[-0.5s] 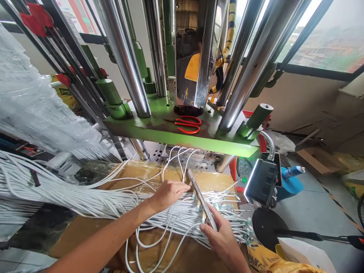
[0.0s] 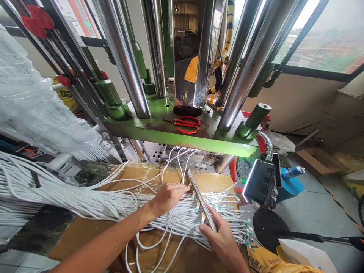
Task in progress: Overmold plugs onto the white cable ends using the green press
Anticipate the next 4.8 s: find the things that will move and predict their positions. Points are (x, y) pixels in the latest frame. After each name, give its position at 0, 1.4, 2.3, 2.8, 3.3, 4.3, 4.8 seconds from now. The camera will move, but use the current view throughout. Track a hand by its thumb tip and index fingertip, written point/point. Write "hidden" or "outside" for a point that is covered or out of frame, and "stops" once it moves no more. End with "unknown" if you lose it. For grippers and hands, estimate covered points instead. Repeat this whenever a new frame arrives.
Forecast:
metal connector holder bar: (201, 200) (204, 207) stops
metal connector holder bar: hidden hidden hidden (196, 159) (202, 177) (206, 186) (212, 188)
small bunch of white cables: (177, 162) (177, 157) (174, 161) (171, 163) (181, 184) hidden (113, 170)
small bunch of white cables: (171, 216) (178, 214) stops
left hand: (185, 191)/(191, 191) (176, 169)/(176, 151) (176, 164)/(178, 164) (168, 159)/(173, 166) (183, 185)/(173, 199) unknown
right hand: (200, 224)/(202, 204) (210, 181)/(212, 186) unknown

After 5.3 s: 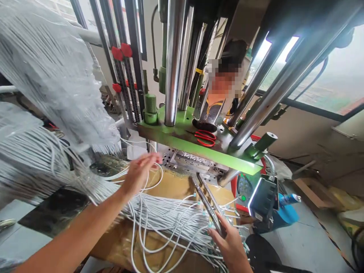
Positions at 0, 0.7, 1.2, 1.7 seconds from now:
metal connector holder bar: (209, 208) (198, 161) hidden hidden
small bunch of white cables: (145, 155) (142, 165) stops
small bunch of white cables: (176, 224) (191, 182) stops
left hand: (156, 158)/(157, 153) (187, 156)/(185, 152) (188, 153)/(185, 150) (192, 157)/(189, 157)
right hand: (211, 228)/(212, 212) (206, 163)/(207, 163) unknown

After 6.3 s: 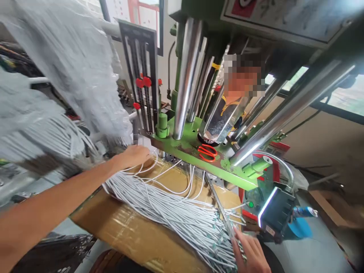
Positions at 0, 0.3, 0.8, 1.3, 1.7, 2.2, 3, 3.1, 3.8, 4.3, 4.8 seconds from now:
metal connector holder bar: (217, 198) (216, 195) (212, 187) (215, 186) (215, 186) (215, 186) (215, 186) (215, 186) (216, 197) (205, 210) (205, 212)
small bunch of white cables: hidden hidden hidden (194, 199) (191, 200) (179, 247) (162, 257) (163, 257) (157, 236) (167, 240) (169, 237)

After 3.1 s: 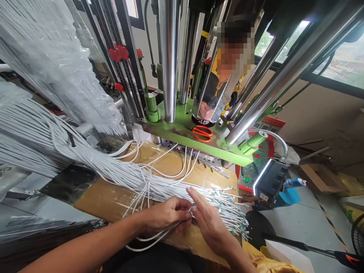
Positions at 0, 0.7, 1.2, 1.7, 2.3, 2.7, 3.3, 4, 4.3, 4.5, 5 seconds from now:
metal connector holder bar: (212, 166) (213, 176) (202, 188) (202, 189) (203, 191) (204, 191) (204, 190) (204, 190) (204, 190) (204, 189) (210, 191)
small bunch of white cables: (164, 229) (158, 214) (168, 216) (169, 213) (171, 210) (172, 208) (175, 205) (172, 203) (173, 203) (174, 200) (177, 195)
left hand: (196, 214)/(191, 222) (188, 206)/(190, 208) (191, 216)/(202, 217) (191, 215)/(204, 215) (195, 200)/(199, 200) (186, 201)/(201, 201) (188, 190)/(192, 187) (193, 184)/(199, 188) (193, 184)/(197, 175) (188, 181)/(188, 180) (177, 170)/(182, 170)
right hand: (191, 210)/(185, 192) (221, 186)/(217, 182) (204, 208)/(204, 192) (204, 210)/(205, 193) (200, 209)/(203, 192) (200, 209)/(203, 192) (201, 207)/(202, 191) (201, 206)/(203, 191) (200, 206)/(202, 191) (201, 206)/(202, 191) (209, 209)/(211, 193)

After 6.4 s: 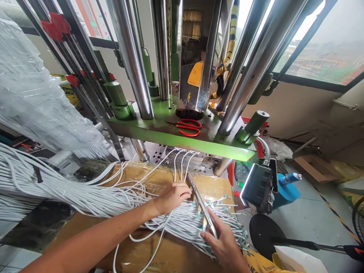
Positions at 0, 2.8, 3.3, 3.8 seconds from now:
metal connector holder bar: hidden (182, 191) (189, 186) (176, 183)
metal connector holder bar: (202, 206) (210, 211) (210, 211) (204, 200)
small bunch of white cables: (178, 163) (170, 215) (113, 177) (130, 164)
small bunch of white cables: (169, 215) (171, 223) stops
left hand: (190, 194)/(194, 192) (176, 219)/(174, 240) (117, 174)/(116, 174) (119, 135)/(121, 136)
right hand: (205, 233)/(204, 208) (216, 197)/(219, 209) (225, 199)/(226, 205) (220, 223)/(218, 216)

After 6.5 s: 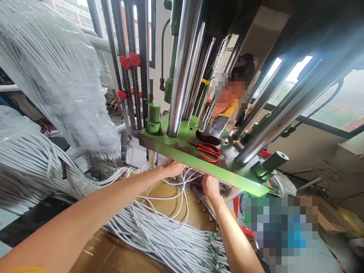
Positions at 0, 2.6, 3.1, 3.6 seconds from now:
small bunch of white cables: (182, 190) (180, 200) stops

